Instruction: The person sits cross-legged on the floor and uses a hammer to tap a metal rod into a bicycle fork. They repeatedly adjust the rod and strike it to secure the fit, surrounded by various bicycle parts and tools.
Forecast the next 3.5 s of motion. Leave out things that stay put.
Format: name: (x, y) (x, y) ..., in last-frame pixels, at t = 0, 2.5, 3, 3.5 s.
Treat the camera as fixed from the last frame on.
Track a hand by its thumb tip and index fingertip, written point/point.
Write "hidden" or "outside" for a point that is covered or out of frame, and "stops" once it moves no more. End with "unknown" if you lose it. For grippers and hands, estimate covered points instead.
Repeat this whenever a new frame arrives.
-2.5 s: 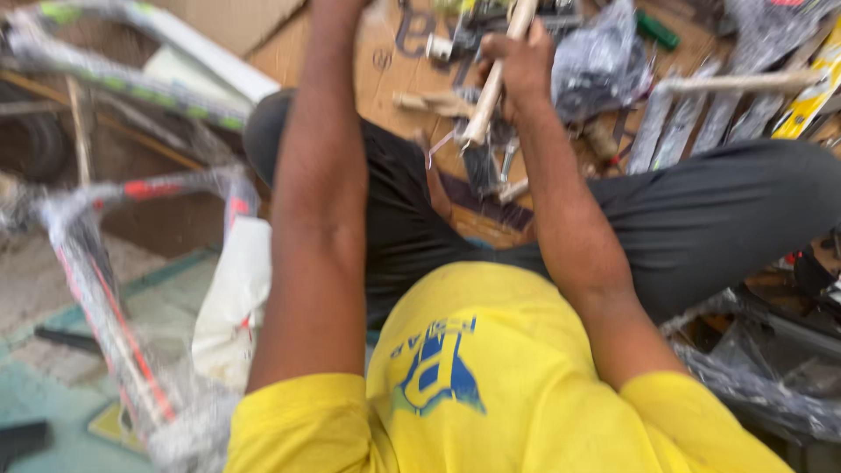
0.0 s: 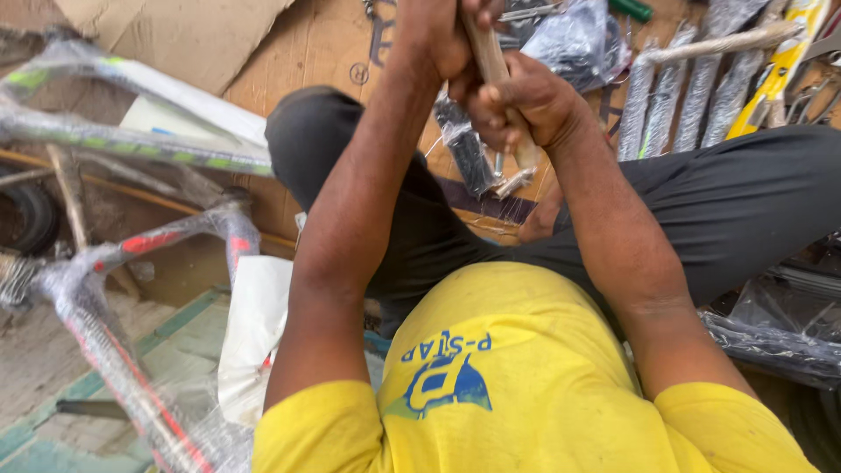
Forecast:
paper-wrapped black handlebar with stem: (489, 55) (469, 34) hidden hidden
brown paper and plastic wrapping sleeve: hidden (520, 124) (771, 300) (92, 202)
right hand: (478, 100)/(462, 103) (499, 156)/(509, 134) (671, 202)/(670, 203) (383, 130)/(383, 107)

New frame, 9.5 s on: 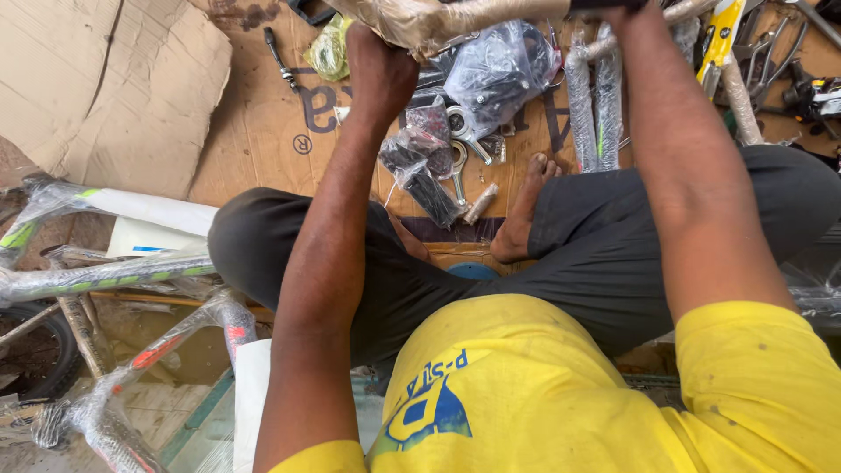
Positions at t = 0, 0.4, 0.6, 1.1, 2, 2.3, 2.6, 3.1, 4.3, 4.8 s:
paper-wrapped black handlebar with stem: (427, 20) (439, 68) (501, 103) (505, 88) (471, 123) (472, 126) (471, 127) (470, 126) (479, 122) (476, 120)
left hand: (418, 31)/(419, 27) (451, 67)/(453, 48) (464, 119)/(463, 108) (410, 56)/(406, 37) (341, 98)/(358, 86) (338, 92)/(357, 87) (339, 95)/(357, 84) (333, 102)/(352, 88) (346, 91)/(361, 87) (345, 92)/(362, 94)

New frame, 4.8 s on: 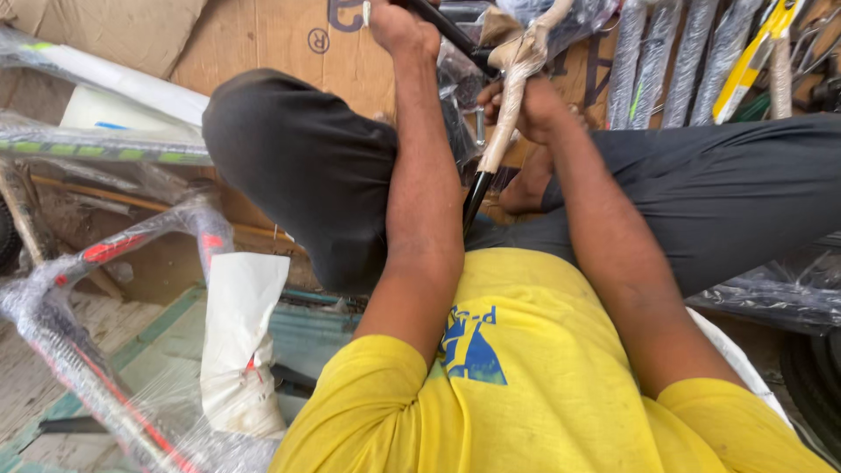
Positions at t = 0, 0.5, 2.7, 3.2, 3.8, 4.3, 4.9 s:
paper-wrapped black handlebar with stem: (519, 55) (516, 65) outside stops
paper-wrapped black handlebar with stem: (687, 1) (687, 1) (763, 88) (718, 53) outside outside outside
left hand: outside outside outside/(504, 4) outside/(525, 3) outside outside outside
right hand: (499, 92)/(490, 93) (523, 67)/(500, 85) (726, 0)/(711, 21) unknown

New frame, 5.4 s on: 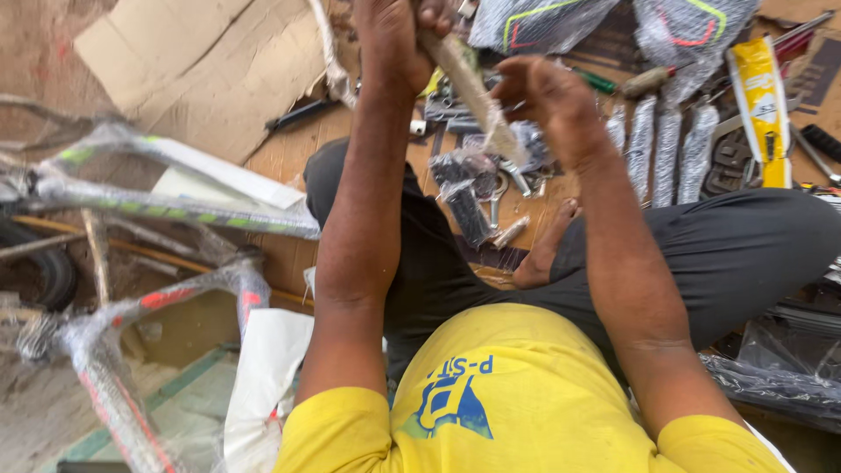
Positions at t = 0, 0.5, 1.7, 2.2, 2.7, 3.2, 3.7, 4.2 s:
paper-wrapped black handlebar with stem: (440, 46) (424, 49) hidden (371, 28) (472, 31) (435, 41) (427, 44) (432, 64)
right hand: (509, 73)/(481, 71) (428, 86)/(438, 68) (542, 125)/(544, 130) (646, 7)/(652, 16) (570, 75)/(599, 69) (451, 71)/(461, 49) (425, 72)/(438, 52) (437, 81)/(436, 56)

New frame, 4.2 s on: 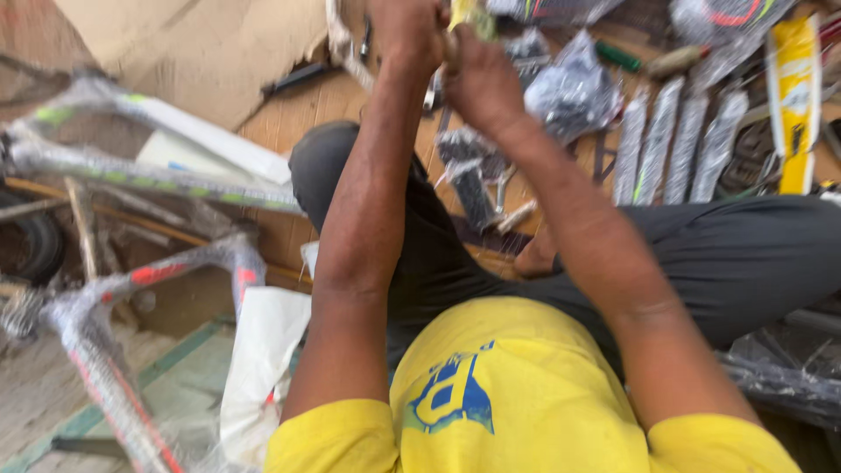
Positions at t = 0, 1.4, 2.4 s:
paper-wrapped black handlebar with stem: (447, 39) (455, 23) (450, 25)
right hand: (451, 60)/(454, 32) (462, 59)/(475, 43) (460, 60)/(473, 40)

